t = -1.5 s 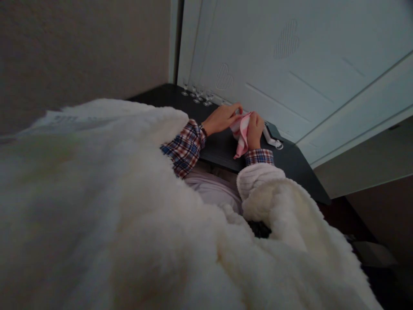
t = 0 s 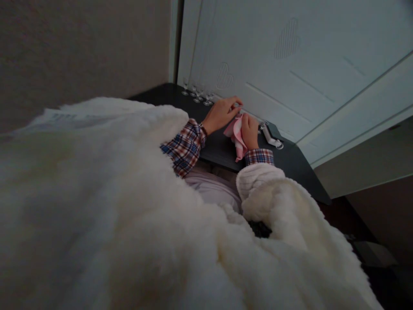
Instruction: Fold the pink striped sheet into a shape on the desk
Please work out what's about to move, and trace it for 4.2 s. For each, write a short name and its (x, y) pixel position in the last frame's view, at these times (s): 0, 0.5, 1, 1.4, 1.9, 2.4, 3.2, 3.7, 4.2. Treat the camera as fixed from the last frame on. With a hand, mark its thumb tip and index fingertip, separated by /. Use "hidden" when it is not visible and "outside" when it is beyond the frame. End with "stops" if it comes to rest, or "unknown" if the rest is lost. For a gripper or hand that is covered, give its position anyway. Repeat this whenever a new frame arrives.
left hand: (240, 108)/(242, 106) (236, 117)/(236, 120) (231, 117)/(235, 122) (224, 111)/(232, 114) (222, 129)/(224, 127) (234, 124)/(232, 128) (236, 120)/(233, 125) (232, 115)/(230, 121) (231, 116)/(232, 114)
right hand: (244, 113)/(240, 124) (241, 114)/(238, 125) (241, 116)/(238, 127) (243, 116)/(238, 126) (246, 117)/(239, 125) (245, 117)/(239, 126) (246, 112)/(242, 119) (236, 116)/(235, 116) (238, 115)/(237, 118)

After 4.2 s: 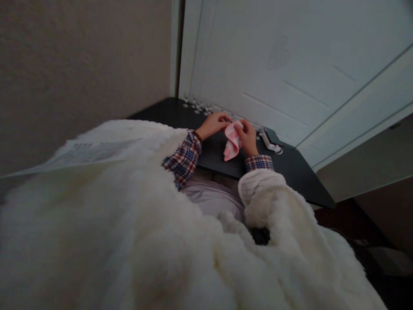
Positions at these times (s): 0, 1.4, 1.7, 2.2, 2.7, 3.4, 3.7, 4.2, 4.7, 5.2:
left hand: (230, 126)/(231, 124) (230, 124)/(233, 125) (233, 128)/(236, 129) (231, 130)/(236, 130) (234, 123)/(234, 127) (230, 124)/(229, 125) (225, 120)/(228, 122) (230, 128)/(229, 131) stops

